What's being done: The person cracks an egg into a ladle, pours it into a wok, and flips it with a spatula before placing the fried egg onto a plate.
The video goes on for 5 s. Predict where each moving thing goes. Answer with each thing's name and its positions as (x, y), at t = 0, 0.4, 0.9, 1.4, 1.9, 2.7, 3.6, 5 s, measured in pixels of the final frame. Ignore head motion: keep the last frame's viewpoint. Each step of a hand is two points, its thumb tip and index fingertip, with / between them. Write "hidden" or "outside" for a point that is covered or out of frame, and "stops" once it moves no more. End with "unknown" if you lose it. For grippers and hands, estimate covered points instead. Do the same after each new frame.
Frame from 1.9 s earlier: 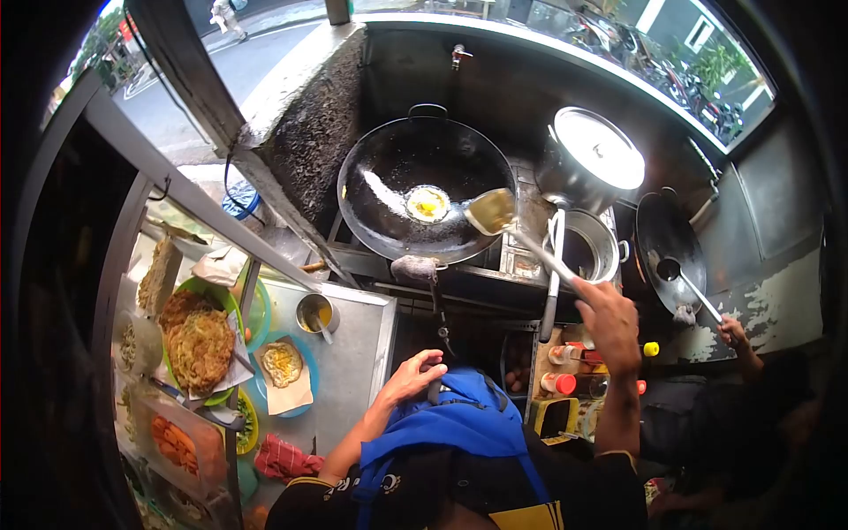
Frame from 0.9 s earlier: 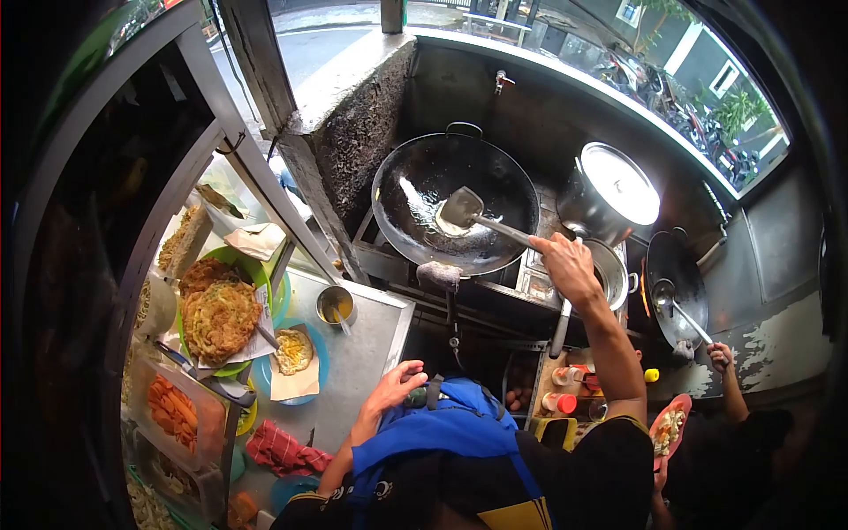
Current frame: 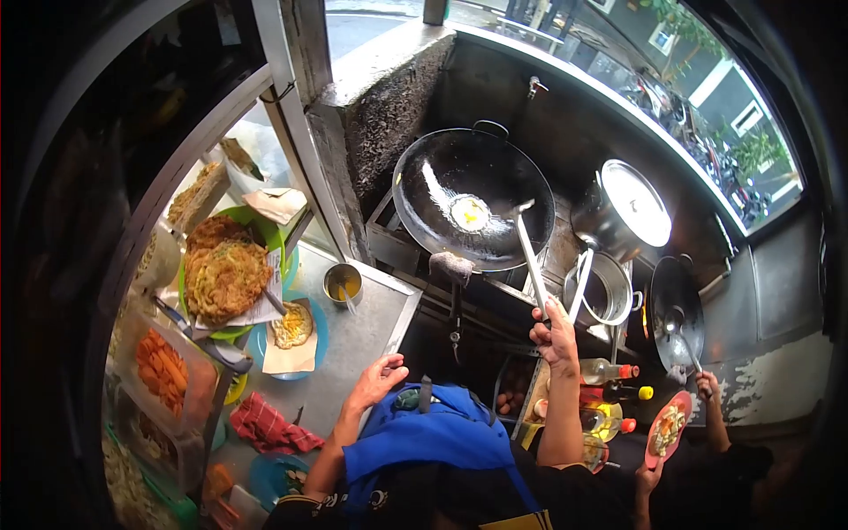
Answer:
long-handled metal spatula: (527, 252) (516, 234) (491, 227) (487, 244) (487, 244) (487, 244) (487, 244) (492, 236)
left hand: (406, 372)/(402, 358) (416, 379)/(410, 365) (395, 396)/(385, 383) (387, 415)/(380, 405) (374, 450)/(366, 442) (373, 443)/(366, 434) outside (404, 389)/(402, 373)
right hand: (551, 302)/(544, 293) (542, 272)/(534, 276) (509, 245)/(512, 241) (421, 318)/(413, 296) (273, 440)/(255, 425) (271, 428)/(271, 425) (269, 432)/(273, 429) (499, 289)/(500, 277)

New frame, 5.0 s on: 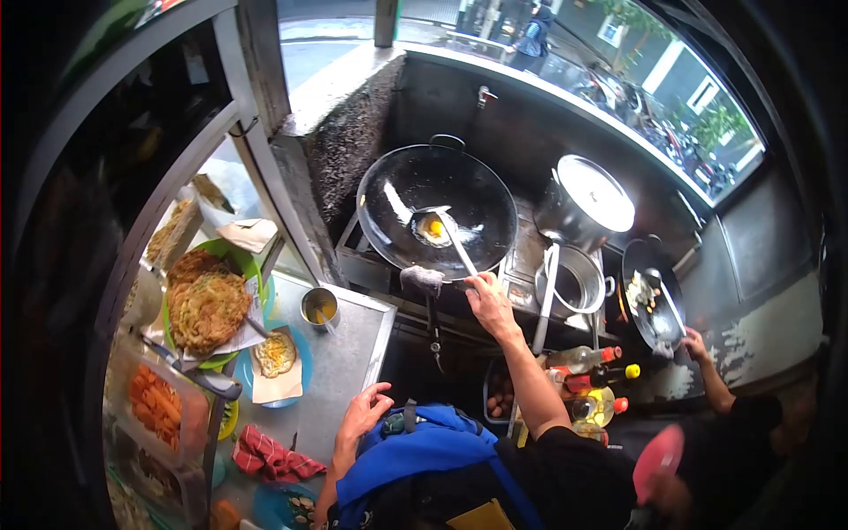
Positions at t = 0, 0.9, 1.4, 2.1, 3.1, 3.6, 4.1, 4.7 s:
long-handled metal spatula: (457, 244) (461, 248) (456, 242) (455, 232) (455, 244) (456, 226) (477, 235) (485, 244)
left hand: (391, 401)/(388, 386) (404, 412)/(403, 396) (394, 408)/(394, 398) (389, 415)/(389, 403) (382, 422)/(381, 408) (388, 415)/(386, 402) (392, 409)/(390, 396) (396, 408)/(392, 395)
right hand: (470, 293)/(469, 281) (468, 309)/(462, 302) (469, 297)/(473, 281) (475, 275)/(472, 255) (471, 295)/(473, 272) (474, 264)/(474, 241) (502, 282)/(503, 262) (508, 295)/(510, 277)

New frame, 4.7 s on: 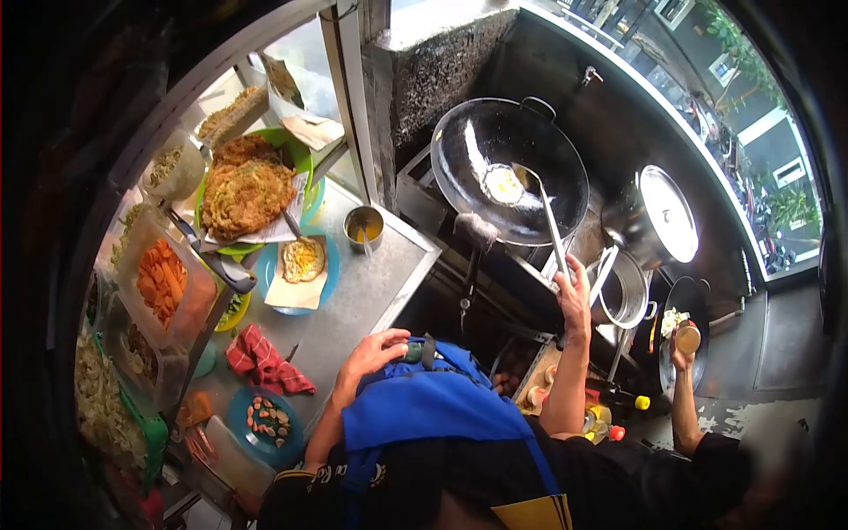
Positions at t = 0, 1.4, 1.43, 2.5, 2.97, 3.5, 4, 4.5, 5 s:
long-handled metal spatula: (550, 219) (641, 296) (644, 300) (629, 316) (626, 274) (564, 244) (553, 240) (605, 194) (605, 173)
left hand: (406, 351)/(407, 337) (464, 309)/(454, 302) (465, 308)/(455, 302) (447, 318)/(439, 306) (439, 336)/(434, 328) (424, 337)/(419, 327) (424, 340)/(421, 331) (422, 340)/(418, 328) (414, 337)/(411, 324)
right hand: (557, 278)/(565, 260) (631, 354)/(631, 332) (632, 358)/(632, 337) (636, 348)/(632, 347) (629, 343)/(624, 339) (550, 314)/(562, 290) (546, 305)/(555, 286) (589, 271)/(602, 244) (602, 249)/(615, 223)

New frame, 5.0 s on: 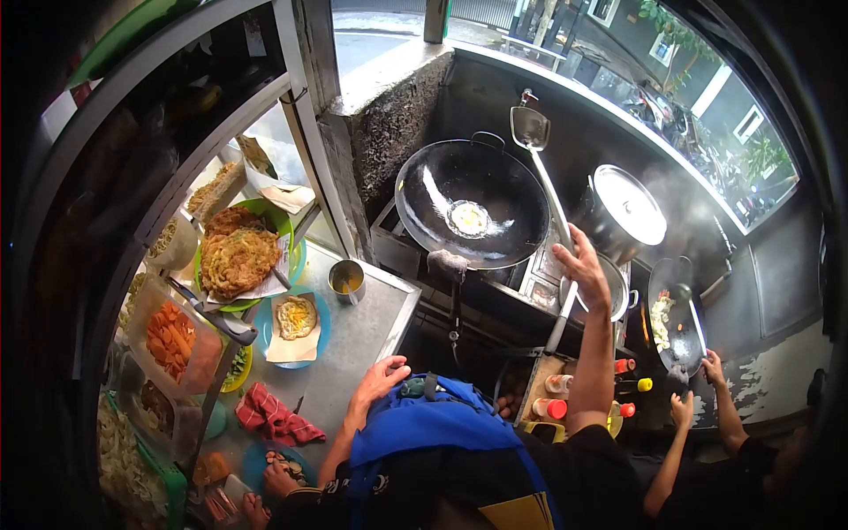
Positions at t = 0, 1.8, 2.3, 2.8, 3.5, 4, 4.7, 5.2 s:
long-handled metal spatula: (547, 183) (513, 228) hidden hidden (496, 232) (493, 225) (501, 230) (505, 234)
right hand: (560, 251)/(568, 224) (538, 221)/(536, 218) unknown

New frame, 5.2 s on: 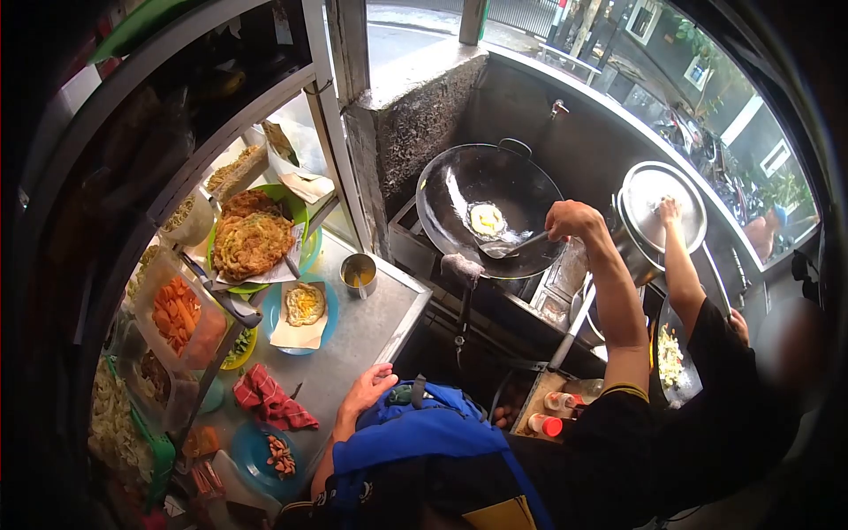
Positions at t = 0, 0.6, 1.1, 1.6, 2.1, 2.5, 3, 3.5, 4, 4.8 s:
long-handled metal spatula: (522, 245) (518, 239) (503, 232) (523, 243) (504, 237) (521, 242) (518, 245) (511, 237) stops
right hand: (555, 240)/(550, 231) (549, 239)/(545, 230) (532, 233)/(532, 229) (555, 238)/(552, 233) (538, 238)/(535, 231) (554, 237)/(549, 229) (553, 239)/(548, 232) (544, 243)/(540, 233) (535, 254)/(532, 246) (532, 268)/(536, 254)

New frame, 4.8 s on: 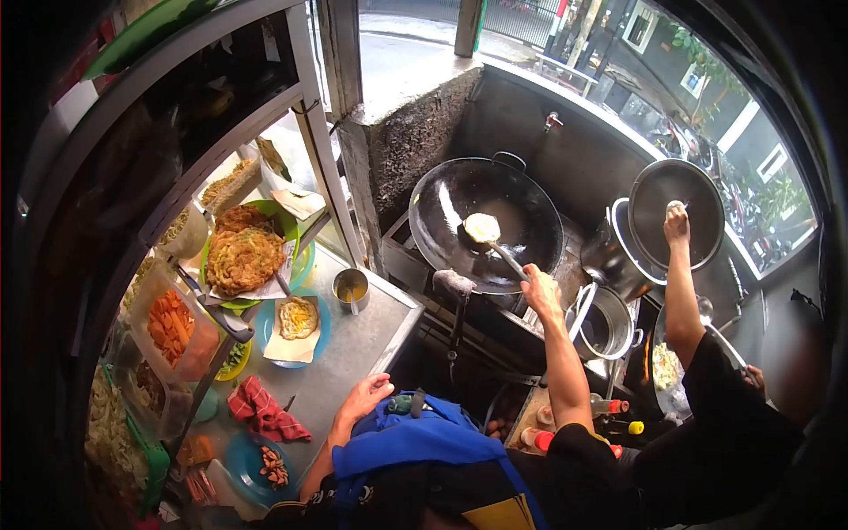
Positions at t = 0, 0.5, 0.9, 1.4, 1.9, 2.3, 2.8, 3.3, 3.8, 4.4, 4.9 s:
long-handled metal spatula: (505, 256) (520, 273) (518, 260) (509, 229) (501, 254) (498, 280) stops
fried egg: (482, 228) (494, 248) (491, 240) (472, 226) (479, 242) stops
left hand: (392, 388)/(388, 377) (394, 384)/(392, 373) (392, 384)/(390, 373) (389, 389)/(393, 380) (418, 369)/(419, 360) (456, 358)/(449, 346) (444, 369)/(435, 370) (458, 362)/(446, 343) (422, 406)/(420, 401) (406, 417)/(403, 411) (414, 407)/(413, 400)
right hand: (524, 283)/(528, 269) (545, 297)/(546, 283) (543, 278)/(543, 264) (538, 240)/(535, 227) (517, 272)/(510, 274) (498, 337)/(500, 326) (463, 430)/(463, 424) (461, 433)/(462, 431) (487, 419)/(489, 418) (508, 408)/(513, 407) (505, 408)/(507, 411)

